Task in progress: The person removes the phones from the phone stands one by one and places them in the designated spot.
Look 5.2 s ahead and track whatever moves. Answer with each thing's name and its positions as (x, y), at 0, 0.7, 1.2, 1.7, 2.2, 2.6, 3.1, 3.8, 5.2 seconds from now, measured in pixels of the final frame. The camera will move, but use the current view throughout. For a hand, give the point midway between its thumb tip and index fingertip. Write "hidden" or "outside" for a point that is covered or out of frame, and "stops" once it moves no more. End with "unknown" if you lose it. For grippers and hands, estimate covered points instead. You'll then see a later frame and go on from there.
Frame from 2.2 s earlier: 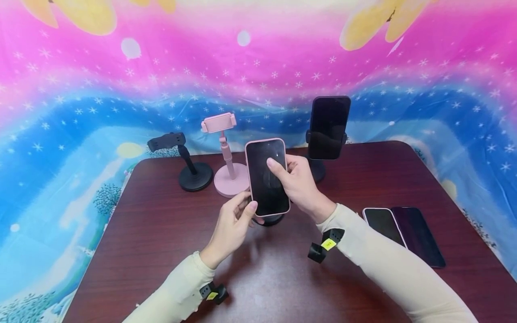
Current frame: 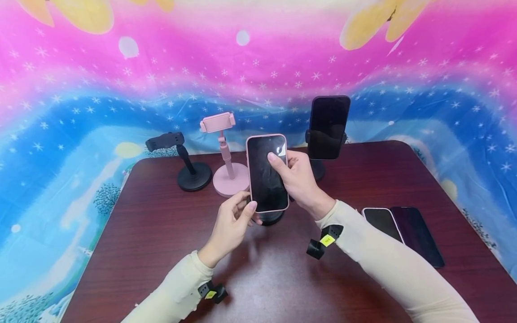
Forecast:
phone in pink case: (267, 173) (268, 173) (267, 171) (267, 170) (268, 169) (269, 168) (270, 168) (278, 154) (303, 161)
left hand: (261, 201) (260, 202) (261, 201) (261, 201) (261, 201) (261, 203) (261, 204) (259, 209) (262, 212)
right hand: (268, 156) (268, 156) (268, 155) (267, 154) (268, 152) (270, 152) (272, 152) (283, 135) (305, 145)

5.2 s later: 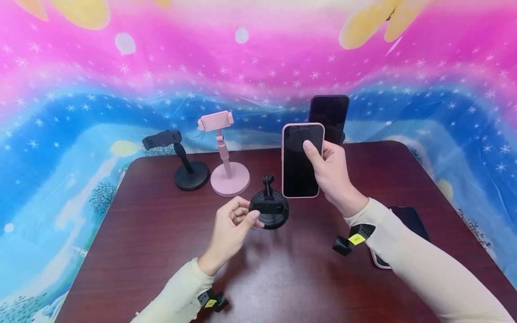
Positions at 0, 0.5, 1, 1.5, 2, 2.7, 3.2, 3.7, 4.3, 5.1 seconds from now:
phone in pink case: (302, 161) (309, 171) (320, 181) (335, 186) (347, 193) (351, 206) (352, 212) (352, 217) (352, 221) (353, 222)
short black phone stand: (269, 205) (269, 206) (270, 205) (270, 204) (270, 204) (271, 203) (272, 203) (271, 203) (270, 201) (270, 188)
left hand: (260, 212) (261, 211) (261, 210) (262, 209) (262, 209) (264, 208) (264, 204) (266, 202) (267, 198) (266, 182)
right hand: (304, 144) (312, 154) (323, 165) (339, 172) (350, 179) (354, 198) (355, 204) (355, 207) (356, 212) (358, 214)

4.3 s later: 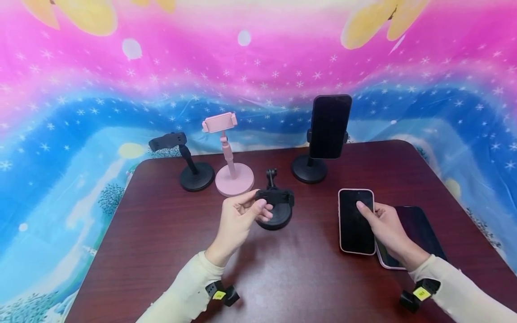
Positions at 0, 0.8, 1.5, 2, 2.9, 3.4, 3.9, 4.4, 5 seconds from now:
short black phone stand: (274, 201) (273, 188) (273, 171) (274, 165) stops
left hand: (270, 198) (269, 182) (267, 160) (270, 152) stops

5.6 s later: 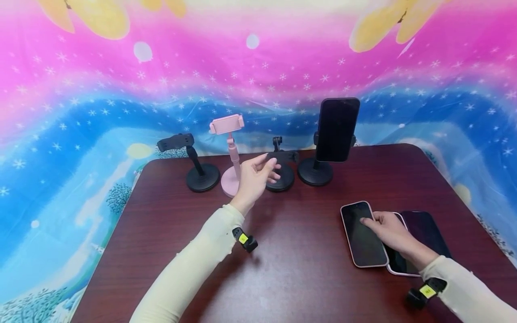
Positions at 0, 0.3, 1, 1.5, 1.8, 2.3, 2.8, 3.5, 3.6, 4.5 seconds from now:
right hand: (364, 224) (364, 226) (373, 226) (372, 228) (372, 230) (373, 233) (374, 234) stops

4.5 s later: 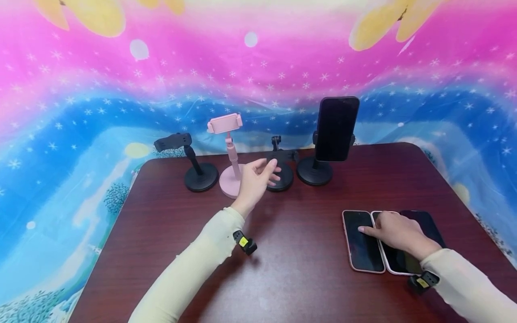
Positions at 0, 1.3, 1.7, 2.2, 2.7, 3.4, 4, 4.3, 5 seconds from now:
black round-base phone stand: (316, 167) (316, 167) (316, 167) (316, 167) (316, 167) (316, 167) (326, 169) (325, 170) (326, 175)
left hand: (279, 160) (302, 185) (313, 183) (323, 171) (325, 165) (326, 147) (320, 132) (322, 132) (327, 135)
right hand: (374, 237) (360, 203) (355, 190) (351, 169) (350, 157) (348, 142) (354, 135) (352, 136) (358, 138)

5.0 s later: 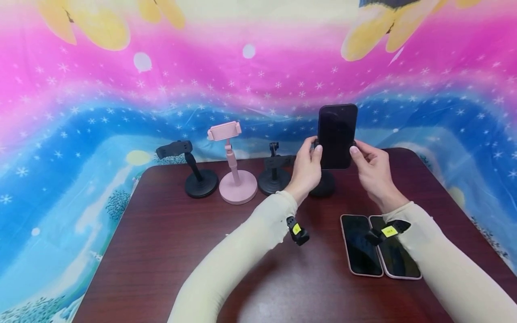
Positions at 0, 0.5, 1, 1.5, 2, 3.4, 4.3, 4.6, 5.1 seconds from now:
phone in black case: (336, 136) (343, 138) (343, 146) (327, 154) (299, 162) (263, 189) (262, 193) stops
black round-base phone stand: (322, 179) (324, 184) (323, 194) (310, 202) (291, 208) (263, 225) stops
left hand: (323, 140) (328, 144) (328, 152) (314, 161) (289, 168) (255, 194) stops
right hand: (353, 142) (359, 145) (361, 153) (345, 162) (320, 169) (287, 194) (280, 187) (271, 181) (263, 181)

